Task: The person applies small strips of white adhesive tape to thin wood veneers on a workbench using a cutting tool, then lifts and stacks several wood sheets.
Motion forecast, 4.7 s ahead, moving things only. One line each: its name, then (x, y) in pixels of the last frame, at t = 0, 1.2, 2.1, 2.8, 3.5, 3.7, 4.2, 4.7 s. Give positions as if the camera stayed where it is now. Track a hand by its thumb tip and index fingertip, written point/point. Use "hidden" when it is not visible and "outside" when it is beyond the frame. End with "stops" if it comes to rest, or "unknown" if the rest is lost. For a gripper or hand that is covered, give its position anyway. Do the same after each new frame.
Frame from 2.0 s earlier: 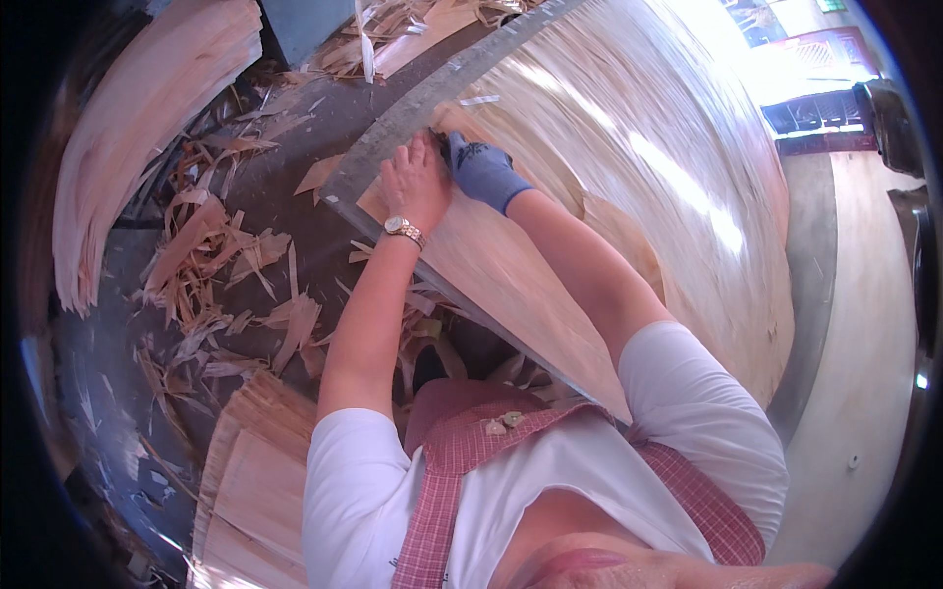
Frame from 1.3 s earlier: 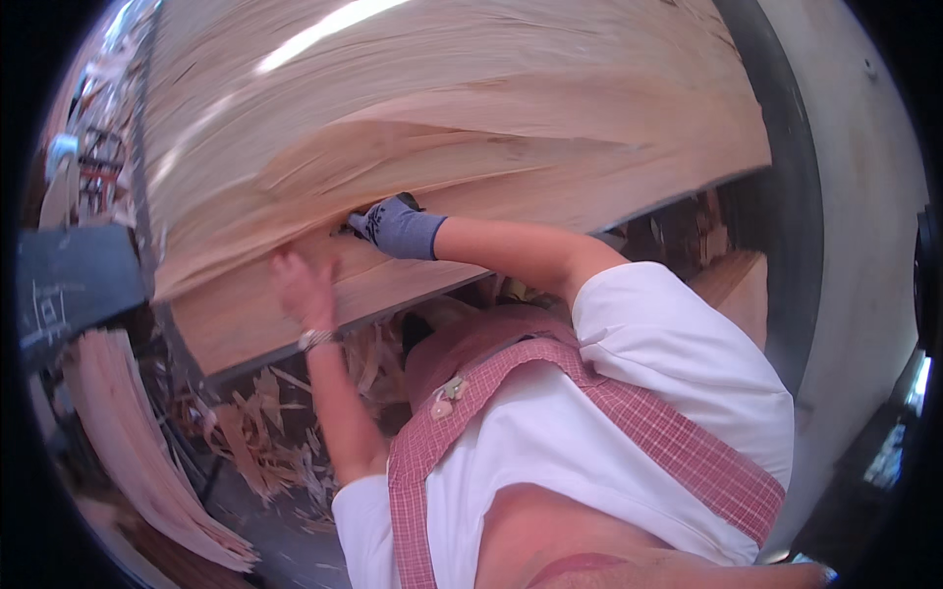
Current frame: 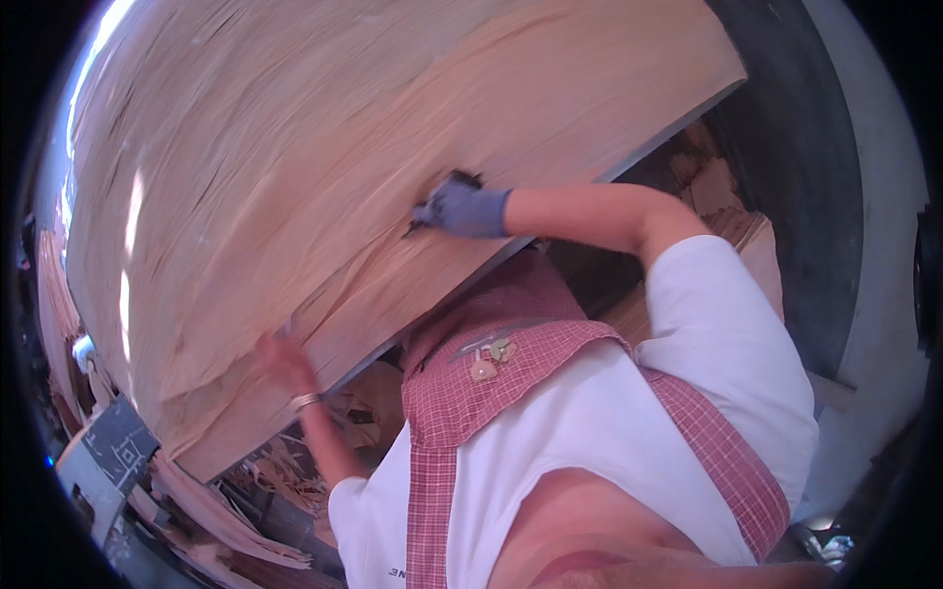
small cutting knife: (417, 222) (603, 6) outside outside outside outside outside hidden
wide wood veneer piece: (354, 191) (354, 191) (354, 191) (354, 191) (553, 26) (526, 48) outside outside
left hand: (285, 337)/(265, 327) (581, 35)/(560, 17) (578, 49)/(551, 28) (586, 43)/(556, 8) (496, 51)/(501, 37) (447, 46)/(432, 52) outside (586, 27)/(538, 15)
right hand: (436, 222)/(428, 218) (618, 7)/(612, 7) outside outside outside (733, 6)/(726, 4) outside unknown

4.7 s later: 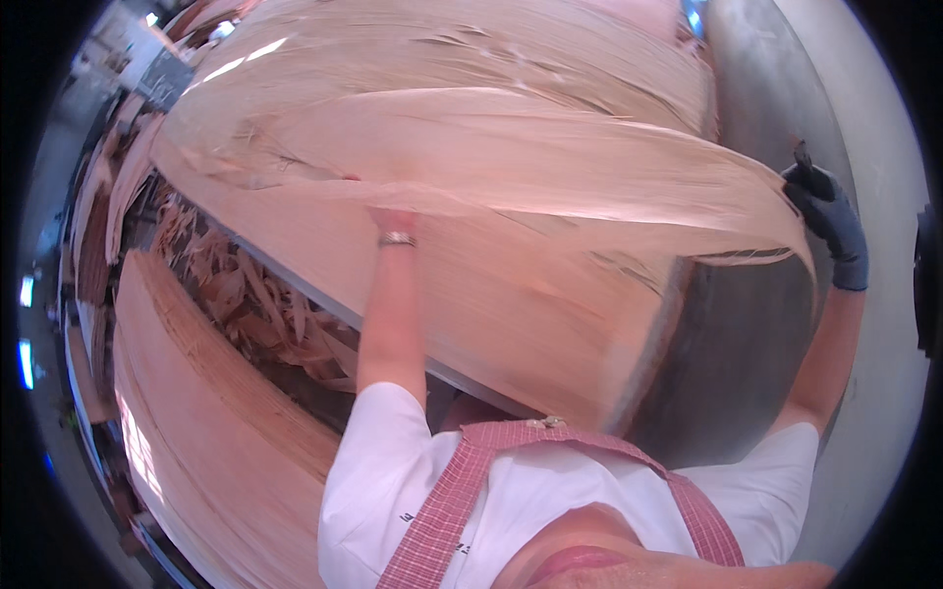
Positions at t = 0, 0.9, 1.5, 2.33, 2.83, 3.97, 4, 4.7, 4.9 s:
small cutting knife: (803, 159) (735, 249) (728, 216) (716, 188) (719, 189) (691, 185) (688, 190) (720, 223) (705, 214)
wide wood veneer piece: (567, 162) (610, 230) (582, 241) (602, 192) (616, 186) (594, 167) stops
long narrow veneer strip: (516, 221) (607, 286) (602, 229) (577, 237) (630, 252) (681, 281) stops
short veneer offcut: hidden hidden hidden hidden hidden hidden hidden (701, 213) (687, 227)
left hand: (350, 171)/(373, 153) (575, 188)/(571, 187) (505, 99)/(499, 101) (521, 165)/(515, 169) (655, 290)/(644, 298) (687, 178)/(694, 160) (687, 178)/(694, 160) (686, 182)/(697, 172) (689, 180)/(700, 167)
right hand: (789, 184)/(784, 176) (733, 257)/(735, 248) (732, 242)/(721, 235) (720, 205)/(716, 197) (720, 203)/(720, 199) (689, 195)/(696, 193) (688, 198)/(694, 196) (703, 228)/(714, 213) (697, 224)/(699, 218)

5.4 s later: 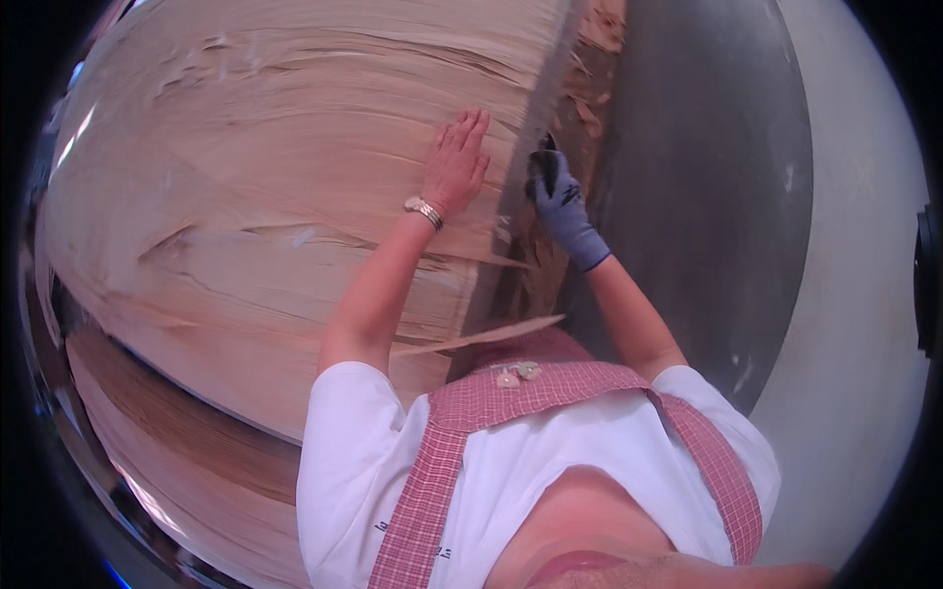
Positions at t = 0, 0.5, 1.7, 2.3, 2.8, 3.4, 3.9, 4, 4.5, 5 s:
small cutting knife: (547, 156) (418, 141) (464, 242) (231, 95) (304, 91) (527, 96) (192, 112) (180, 81) (716, 116) (670, 151)
tapered veneer offcut: hidden hidden hidden hidden hidden hidden (209, 147) (221, 139) outside (572, 306)
left hand: (491, 156)/(484, 112) (245, 116)/(219, 106) (242, 104)/(209, 104) (249, 108)/(198, 95) (283, 99)/(254, 86) (287, 92)/(257, 87) (294, 101)/(278, 100) (291, 101)/(276, 101) (290, 96)/(277, 100) (384, 142)/(361, 124)
right hand: (530, 171)/(541, 155) (417, 157)/(425, 142) (475, 257)/(471, 238) (240, 95)/(247, 84) (315, 96)/(324, 87) (528, 101)/(520, 87) (195, 124)/(204, 105) (180, 95)/(186, 86) (713, 117)/(718, 101) (604, 323)/(606, 322)

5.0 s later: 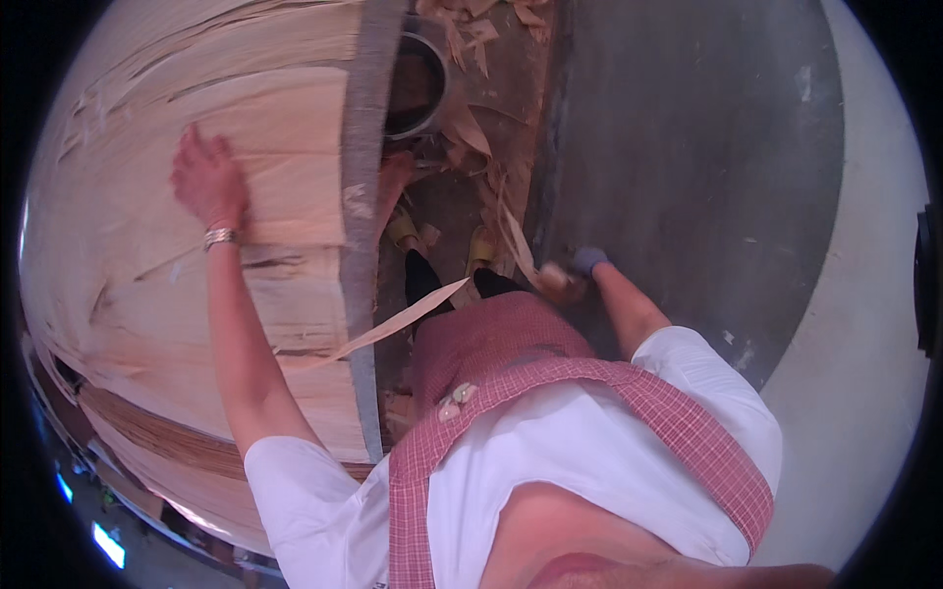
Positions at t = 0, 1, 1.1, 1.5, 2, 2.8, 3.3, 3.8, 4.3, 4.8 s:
small cutting knife: (622, 42) (546, 116) (587, 100) hidden (133, 341) (362, 308) (475, 249) (512, 100) (392, 86) (163, 343)
pale wood veneer piece: hidden (493, 115) (525, 100) (58, 188) (177, 503) (266, 329) (236, 335) (179, 359) (168, 393) (222, 495)
long narrow veneer strip: (383, 328) (383, 328) (383, 328) (383, 328) (383, 328) (398, 260) (421, 248) (358, 99) (462, 89) hidden
tapered veneer offcut: (523, 250) (473, 212) (473, 212) hidden hidden hidden hidden hidden hidden hidden
left hand: (217, 135)/(190, 126) (210, 157)/(188, 144) (217, 144)/(193, 129) (161, 86)/(299, 22) (74, 442)/(63, 397) (197, 328)/(197, 331) (171, 333)/(173, 325) (118, 376)/(118, 365) (136, 456)/(129, 436) (224, 538)/(212, 513)
right hand: (570, 263)/(573, 260) (533, 106)/(532, 113) (576, 86)/(571, 90) unknown

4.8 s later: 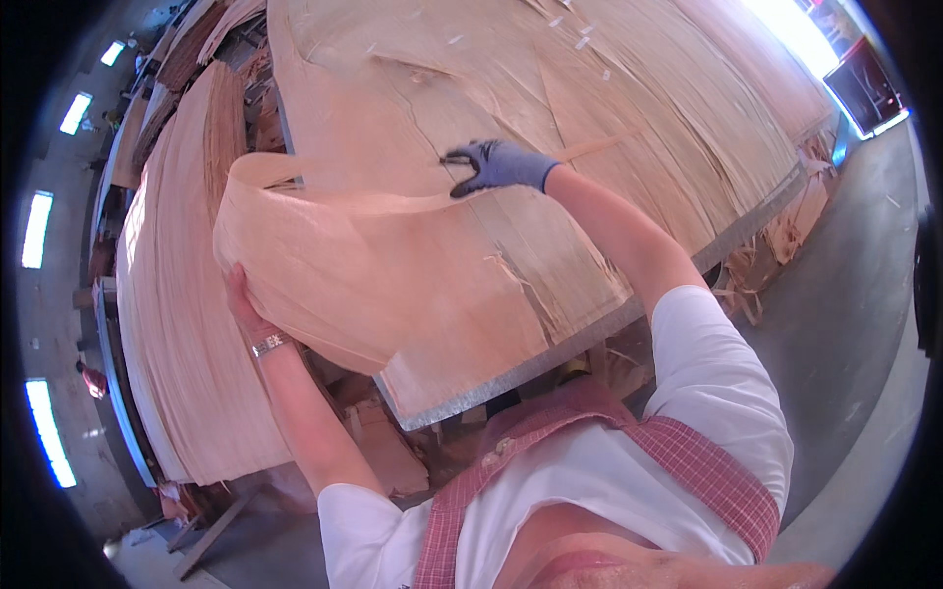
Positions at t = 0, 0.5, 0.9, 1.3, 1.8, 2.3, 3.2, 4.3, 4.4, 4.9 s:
small cutting knife: (457, 158) (351, 42) (529, 147) (554, 219) (556, 218) (472, 173) (593, 407) (634, 360) (595, 268) (435, 43)
pale wood veneer piece: (317, 258) (260, 163) (467, 227) (516, 254) (524, 266) (517, 254) stops
ragged veneer offcut: hidden hidden hidden hidden hidden (387, 120) (387, 120) (387, 120) (387, 120) (420, 88)
left hand: (235, 266)/(253, 244) (169, 101)/(201, 68) (388, 144)/(384, 139) (464, 187)/(450, 180) (463, 190)/(435, 178) (447, 161)/(448, 149) (472, 172)/(448, 136) (463, 172)/(434, 127) (463, 176)/(433, 131) (470, 174)/(450, 121)
right hand: (454, 192)/(453, 155) (325, 84)/(325, 62) (510, 189)/(523, 192) (548, 249)/(567, 245) (554, 244)/(571, 230) (470, 190)/(486, 183) (592, 425)/(595, 399) (621, 352)/(623, 337) (591, 277)/(594, 265) (433, 46)/(443, 44)

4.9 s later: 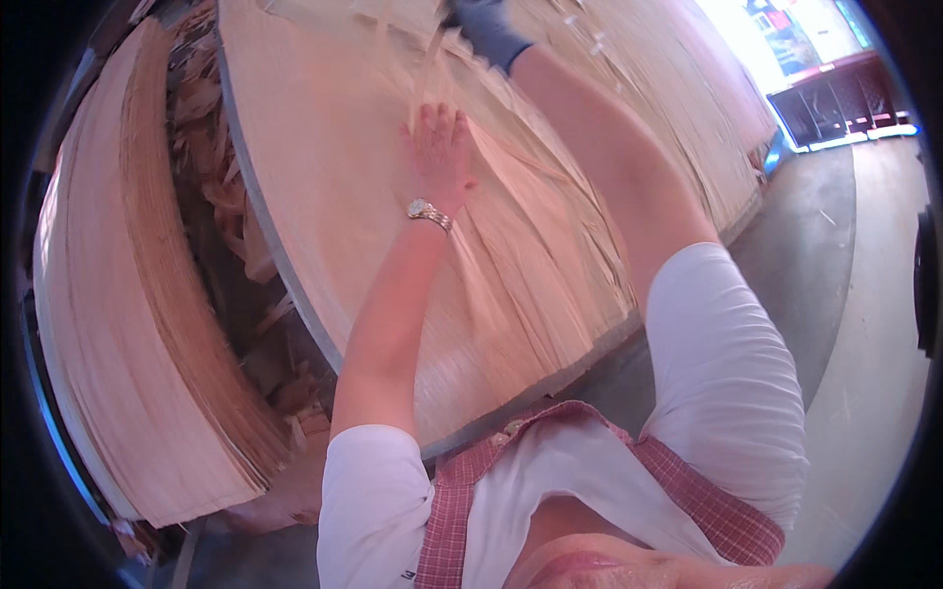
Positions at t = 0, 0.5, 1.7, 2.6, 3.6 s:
small cutting knife: (449, 15) (720, 378) (801, 548) (834, 506) (728, 292)
ragged veneer offcut: (427, 66) (782, 315) hidden hidden hidden
white adhesive tape strip: hidden hidden hidden (794, 479) (690, 312)
right hand: (448, 19)/(455, 18) (709, 370)/(718, 365) (816, 535)/(820, 531) (836, 488)/(838, 478) (724, 297)/(722, 290)

